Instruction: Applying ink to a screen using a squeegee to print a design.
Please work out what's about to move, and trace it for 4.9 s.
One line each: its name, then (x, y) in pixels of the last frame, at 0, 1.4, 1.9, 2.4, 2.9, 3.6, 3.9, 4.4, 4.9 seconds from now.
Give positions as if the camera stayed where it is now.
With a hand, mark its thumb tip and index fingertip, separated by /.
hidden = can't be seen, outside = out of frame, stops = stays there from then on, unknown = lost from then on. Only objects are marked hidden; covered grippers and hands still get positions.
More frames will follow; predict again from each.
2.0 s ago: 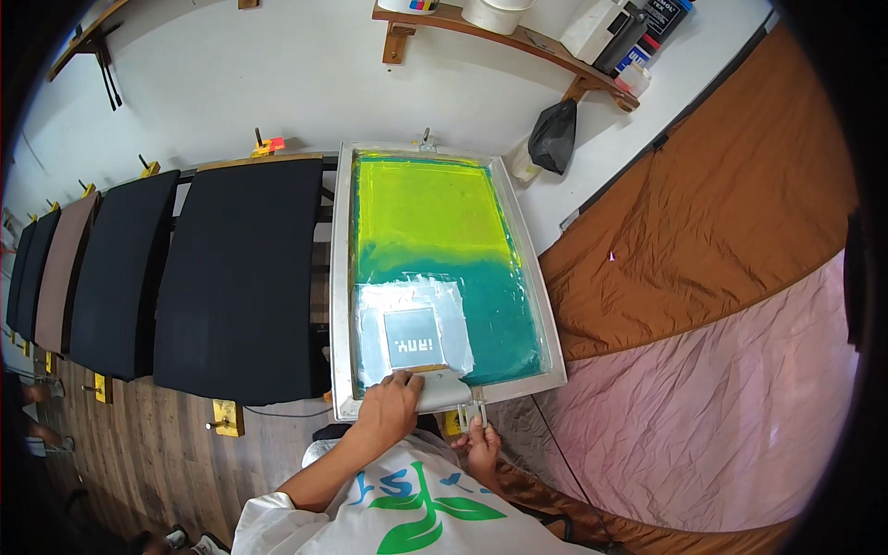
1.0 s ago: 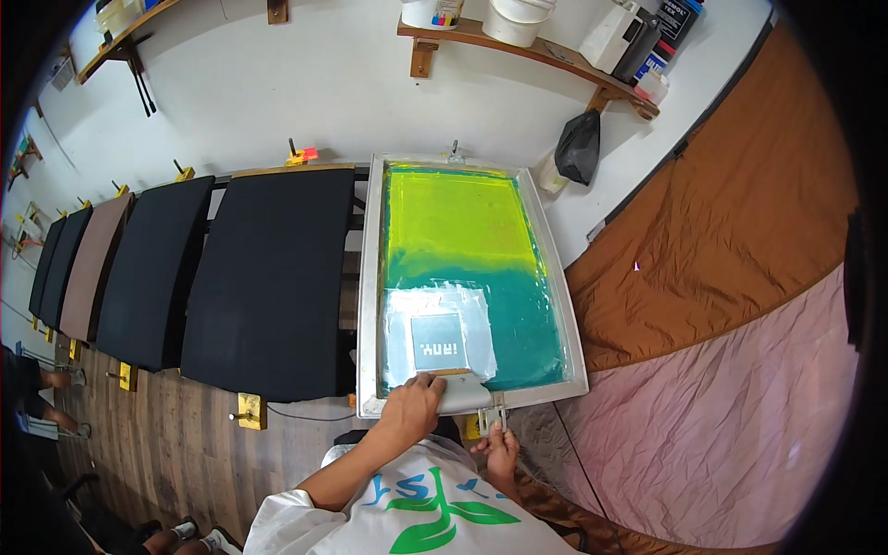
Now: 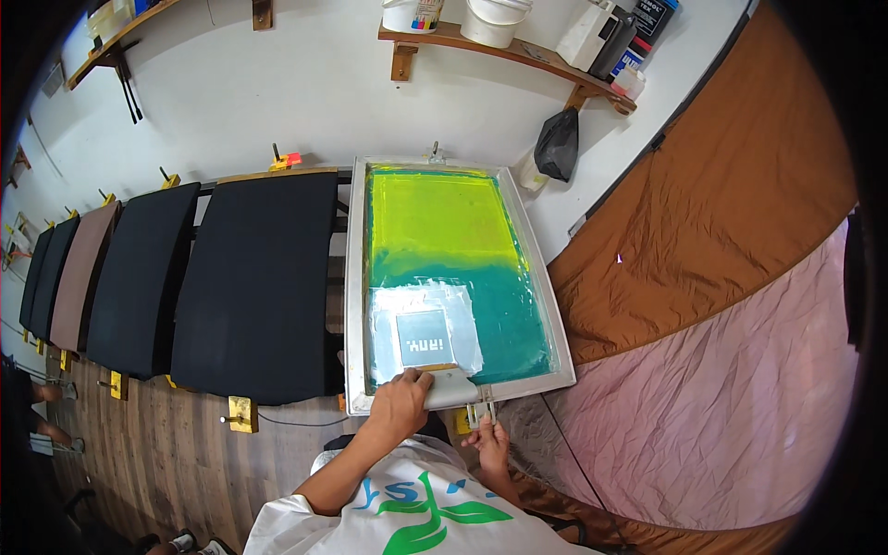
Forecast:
metal-handled squeegee: (445, 387) (427, 326) (430, 371) (429, 382) (395, 345) (438, 331) (442, 372) (432, 355) (430, 331)
left hand: (417, 405)/(428, 379) (409, 337)/(415, 324) (408, 372)/(421, 359) (406, 384)/(424, 365) (377, 350)/(391, 334) (416, 336)/(428, 324) (417, 374)/(430, 362) (409, 365)/(420, 345) (408, 343)/(418, 329)
right hand: (488, 415)/(477, 429) (450, 339)/(437, 327) (449, 368)/(437, 357) (447, 377)/(432, 364) (414, 342)/(406, 335) (457, 337)/(445, 326) (460, 373)/(447, 360) (451, 361)/(435, 345) (452, 341)/(435, 321)

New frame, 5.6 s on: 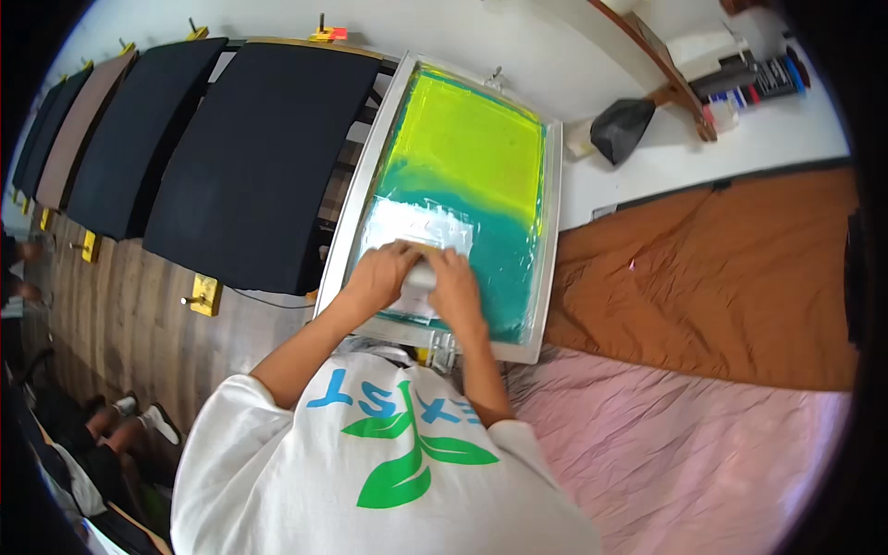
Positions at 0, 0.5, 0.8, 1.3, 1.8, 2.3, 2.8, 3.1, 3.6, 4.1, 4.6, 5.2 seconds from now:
metal-handled squeegee: (420, 271) (434, 255) (421, 301) (423, 259) (409, 299) (404, 306) (411, 235) (409, 251) (407, 256) (406, 251) (403, 293) (418, 269)
left hand: (397, 272)/(417, 255) (409, 264)/(420, 253) (400, 306)/(416, 285) (398, 266)/(410, 254) (383, 301)/(407, 281) (373, 311)/(406, 289) (389, 238)/(408, 228) (389, 250)/(411, 242) (385, 258)/(405, 249) (388, 249)/(409, 241) (384, 289)/(403, 280) (394, 271)/(417, 257)
right hand: (438, 283)/(430, 258) (449, 272)/(437, 251) (437, 315)/(429, 285) (439, 273)/(427, 251) (430, 303)/(418, 287) (417, 317)/(410, 290) (432, 248)/(423, 235) (430, 260)/(421, 247) (429, 265)/(421, 257) (427, 262)/(421, 249) (426, 303)/(418, 286) (435, 279)/(429, 262)

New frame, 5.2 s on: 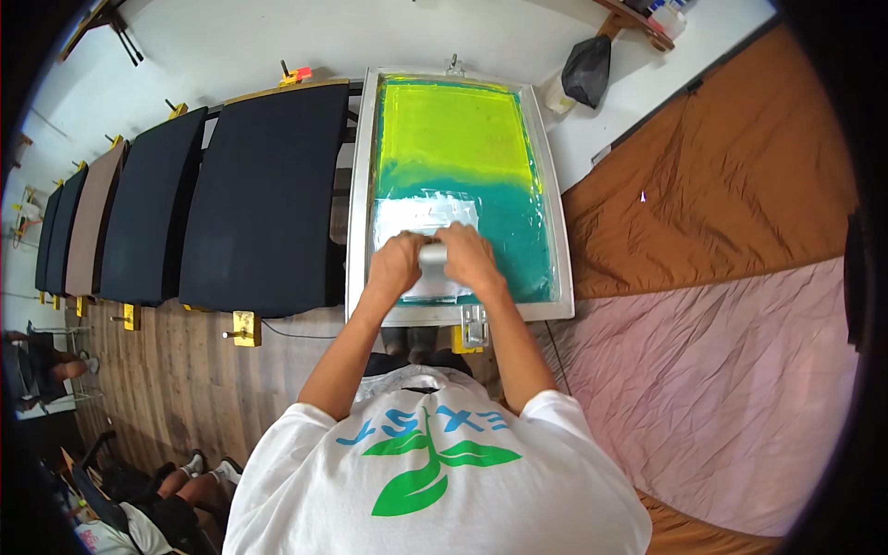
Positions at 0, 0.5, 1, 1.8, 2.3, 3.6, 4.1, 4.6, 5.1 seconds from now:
metal-handled squeegee: (431, 254) (442, 252) (446, 299) (441, 311) (427, 228) (430, 284) (426, 304) (408, 255) (413, 266)
left hand: (409, 260)/(427, 242) (417, 265)/(427, 250) (419, 308)/(433, 286) (414, 325)/(434, 295) (405, 237)/(415, 225) (408, 293)/(421, 279) (408, 324)/(424, 295) (398, 267)/(416, 245) (399, 279)/(413, 258)
right hand: (450, 259)/(440, 244) (457, 261)/(444, 244) (460, 299)/(445, 282) (462, 319)/(444, 294) (450, 233)/(432, 221) (453, 294)/(439, 276) (450, 317)/(437, 294) (441, 260)/(430, 249) (441, 268)/(432, 262)

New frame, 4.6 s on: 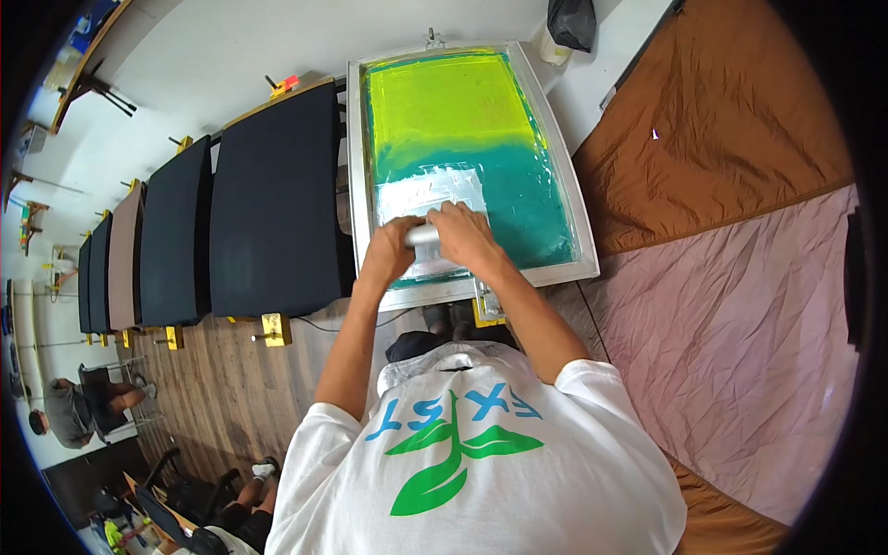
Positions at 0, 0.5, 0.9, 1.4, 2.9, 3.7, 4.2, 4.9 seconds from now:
metal-handled squeegee: (423, 234) (429, 245) (426, 207) (438, 208) (456, 282) (450, 289) stops
left hand: (409, 249)/(424, 224) (411, 260)/(422, 237) (405, 214)/(415, 203) (414, 220)/(423, 209) (451, 326)/(430, 267) (364, 254)/(366, 271) (347, 249)/(363, 267) (343, 252)/(358, 269)
right hand: (452, 235)/(439, 225) (452, 243)/(442, 238) (448, 214)/(438, 205) (453, 220)/(443, 211) (471, 318)/(469, 270) (576, 234)/(588, 243) (598, 220)/(589, 243) (603, 219)/(586, 232)

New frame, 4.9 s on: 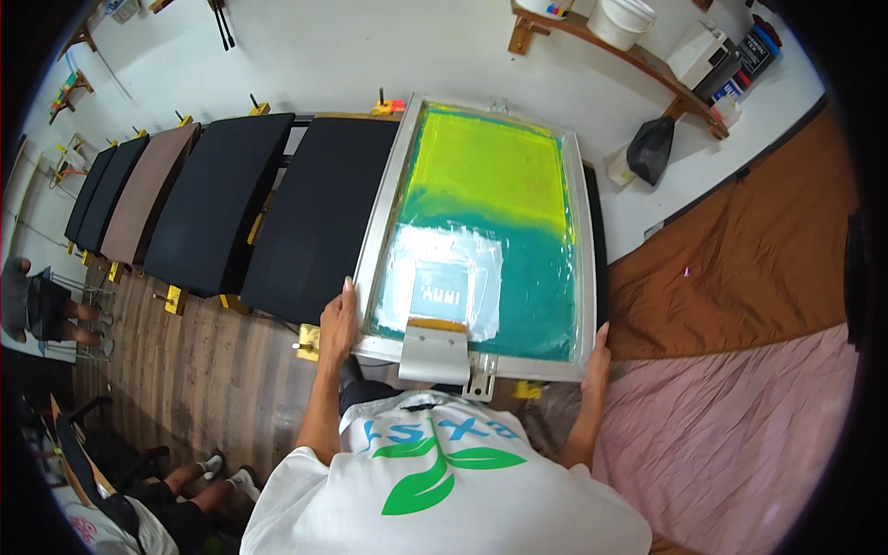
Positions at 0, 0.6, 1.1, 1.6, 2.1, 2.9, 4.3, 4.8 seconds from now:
metal-handled squeegee: (434, 352) (431, 344) (428, 337) (421, 339) (413, 339) (426, 345) (435, 308) (433, 290)
left hand: (347, 280)/(355, 303) (350, 278)/(352, 293) (351, 280)/(356, 296) (352, 287)/(352, 307) (349, 285)/(349, 307) (365, 305)/(349, 300) (416, 315)/(437, 295) (419, 296)/(436, 280)
right hand: (606, 324)/(586, 334) (593, 322)/(570, 327) (581, 310)/(557, 314) (568, 313)/(551, 317) (559, 315)/(543, 319) (520, 341)/(534, 318) (455, 316)/(444, 298) (455, 296)/(446, 282)

